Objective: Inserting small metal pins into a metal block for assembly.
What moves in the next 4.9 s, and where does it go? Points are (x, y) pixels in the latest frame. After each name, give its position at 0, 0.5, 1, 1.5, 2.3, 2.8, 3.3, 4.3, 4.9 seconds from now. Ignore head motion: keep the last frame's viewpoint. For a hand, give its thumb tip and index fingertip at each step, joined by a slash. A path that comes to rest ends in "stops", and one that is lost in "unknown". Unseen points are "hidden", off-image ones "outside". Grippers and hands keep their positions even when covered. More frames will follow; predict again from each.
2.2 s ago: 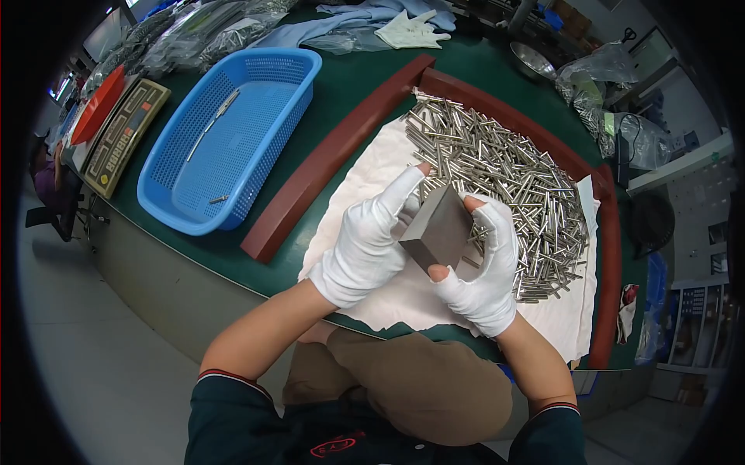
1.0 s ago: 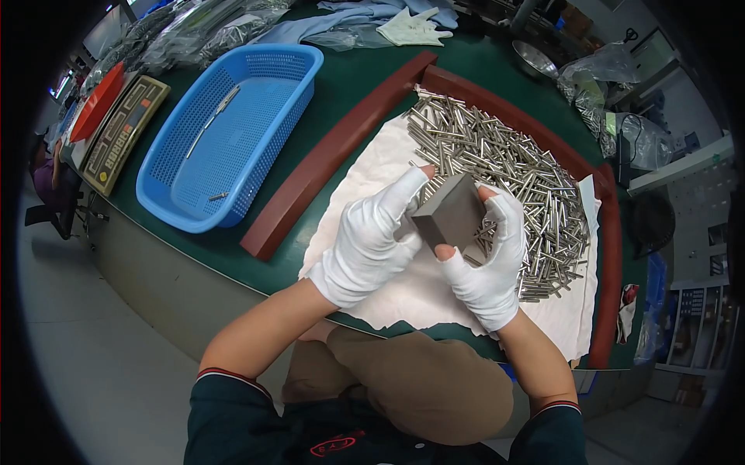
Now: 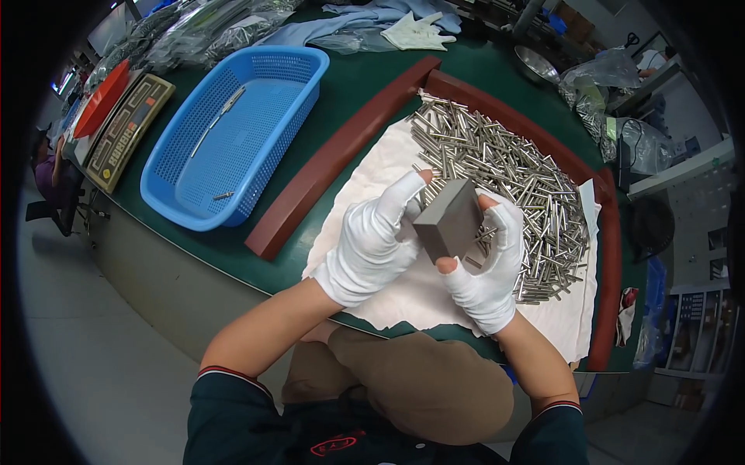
dark gray rectangular block: (448, 222) (441, 230) (454, 223) (501, 195) (457, 215) (460, 210) (484, 201) (486, 199) (458, 230)
left hand: (409, 227)/(426, 171) (405, 229)/(430, 177) (411, 220)/(435, 172) (425, 222)/(408, 163) (413, 225)/(416, 168) (416, 228)/(428, 168) (422, 230)/(413, 177) (423, 225)/(421, 171) (413, 204)/(427, 214)
right hand: (421, 266)/(478, 199) (418, 273)/(475, 202) (427, 262)/(486, 197) (481, 215)/(528, 181) (448, 228)/(488, 184) (443, 230)/(490, 183) (470, 215)/(517, 178) (471, 213)/(519, 176) (430, 271)/(497, 201)

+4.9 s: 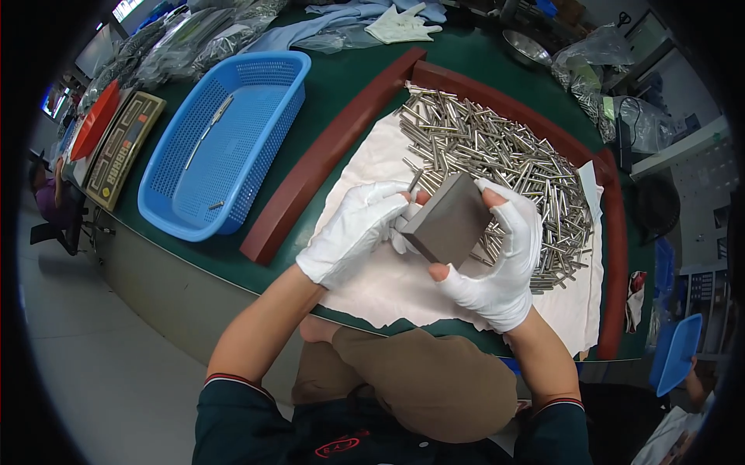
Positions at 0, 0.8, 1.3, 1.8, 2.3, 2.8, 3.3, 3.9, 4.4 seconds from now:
dark gray rectangular block: (448, 222) (421, 248) (436, 261) stops
small steel pin: (413, 184) (370, 176) (346, 175) (343, 165) (347, 166) (346, 164) (349, 166) (376, 212) (419, 232)
left hand: (402, 199)/(419, 207) (355, 179)/(378, 187) (333, 169)/(354, 174) (336, 166)/(353, 168) (341, 169)/(356, 172) (341, 170)/(356, 171) (344, 169)/(359, 172) (373, 209)/(384, 203) (403, 230)/(409, 227)
right hand: (422, 267)/(484, 189) (415, 291)/(446, 220) (470, 222)/(489, 203) (566, 179)/(613, 158) (560, 162)/(603, 170) (558, 160)/(600, 173) (556, 168)/(592, 156) (436, 245)/(456, 213) (437, 243)/(444, 236)

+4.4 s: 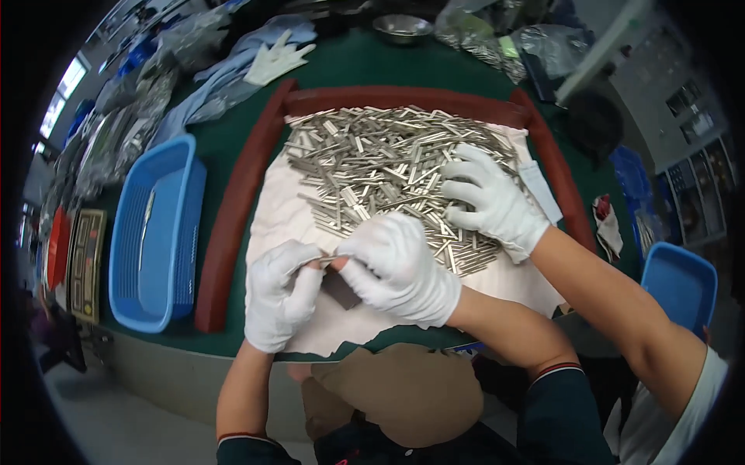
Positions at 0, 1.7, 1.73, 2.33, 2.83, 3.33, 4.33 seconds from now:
dark gray rectangular block: (342, 288) (342, 288) (342, 288) (355, 272) (353, 273) (349, 280) (351, 221)
small steel pin: (329, 258) (144, 251) (131, 253) (153, 255) hidden hidden hidden
left hand: (312, 262)/(315, 258) (143, 269)/(134, 256) (135, 269)/(125, 256) (273, 202)/(279, 189) (300, 204)/(308, 190) (296, 208)/(300, 198) (313, 205)/(308, 164)
right hand: (339, 265)/(344, 256) (354, 294)/(327, 243) (357, 296)/(327, 244) (353, 302)/(369, 240) (368, 301)/(354, 235) (383, 289)/(334, 253) (354, 269)/(371, 172)

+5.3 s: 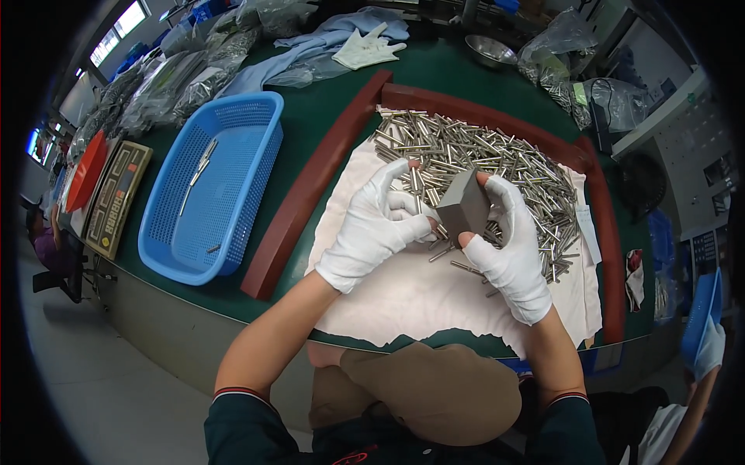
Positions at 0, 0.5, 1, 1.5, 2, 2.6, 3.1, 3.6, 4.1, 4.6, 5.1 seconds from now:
dark gray rectangular block: (463, 207) (436, 233) (438, 232) (443, 225) (443, 229) (438, 236) (443, 230) (441, 228) (470, 203) (475, 200) (448, 228)
small steel pin: (416, 191) (419, 190) (421, 193) (423, 196) hidden hidden hidden (423, 198) (423, 197) (422, 194) (427, 201)
left hand: (429, 221)/(412, 162) (421, 228)/(412, 161) (409, 230)/(419, 168) (408, 230)/(422, 170) (409, 227)/(426, 172) (417, 231)/(427, 179) (414, 230)/(427, 181) (411, 229)/(420, 171) (431, 227)/(416, 165) (434, 228)/(417, 168) (432, 240)/(428, 173)
right hand: (459, 240)/(477, 179) (431, 273)/(453, 200) (434, 266)/(458, 195) (435, 262)/(462, 195) (435, 264)/(463, 197) (430, 273)/(462, 201) (433, 267)/(464, 201) (434, 265)/(460, 196) (458, 231)/(485, 179) (462, 230)/(489, 177) (447, 263)/(465, 195)

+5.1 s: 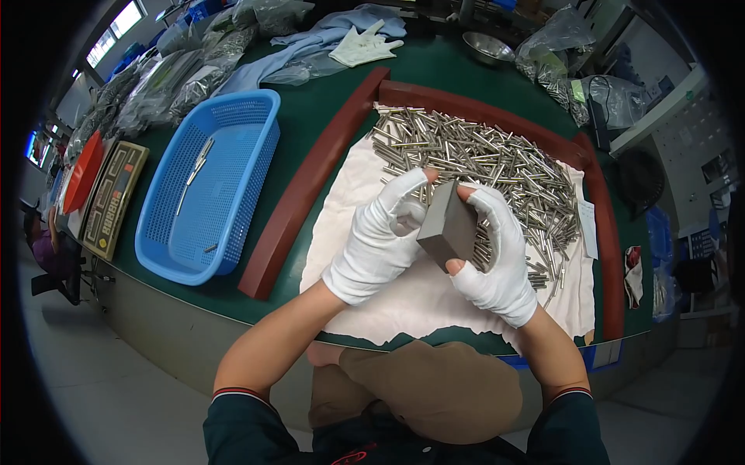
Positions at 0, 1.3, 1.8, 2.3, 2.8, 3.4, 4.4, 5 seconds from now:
dark gray rectangular block: (448, 226) (456, 248) (493, 202) (502, 195) stops
small steel pin: (426, 198) (422, 195) (421, 188) (424, 190) (421, 189) (409, 187) (412, 206) (411, 206)
left hand: (432, 237)/(427, 170) (424, 222)/(421, 167) (430, 213)/(422, 168) (426, 211)/(431, 173) (422, 201)/(427, 175) (396, 184)/(416, 200) (409, 209)/(423, 199) (408, 227)/(426, 189)
right hand: (447, 260)/(465, 191) (460, 285)/(458, 205) (498, 224)/(499, 168) (505, 216)/(510, 161) (500, 213)/(508, 161) (501, 213)/(509, 161) (503, 213)/(513, 159) (505, 210)/(514, 158)

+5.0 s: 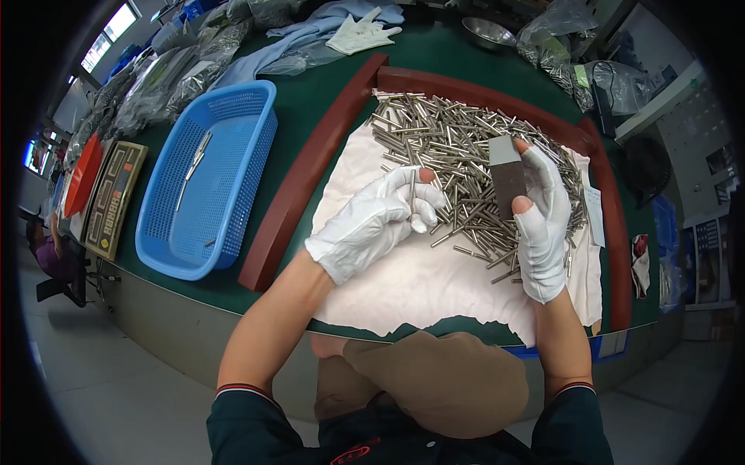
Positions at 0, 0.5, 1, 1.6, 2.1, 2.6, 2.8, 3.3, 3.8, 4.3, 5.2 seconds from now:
small steel pin: (412, 192) (416, 188) (418, 182) (413, 204) (420, 199) (412, 195) (413, 196) (192, 178) (207, 194) hidden hidden
left hand: (409, 214)/(428, 175) (421, 207)/(431, 180) (431, 198)/(435, 184) (418, 190)/(431, 175) (428, 208)/(431, 174) (397, 176)/(405, 170) (402, 177)/(402, 167) (183, 182)/(183, 161) (405, 199)/(404, 183) (413, 188)/(415, 178) (438, 196)/(424, 152)

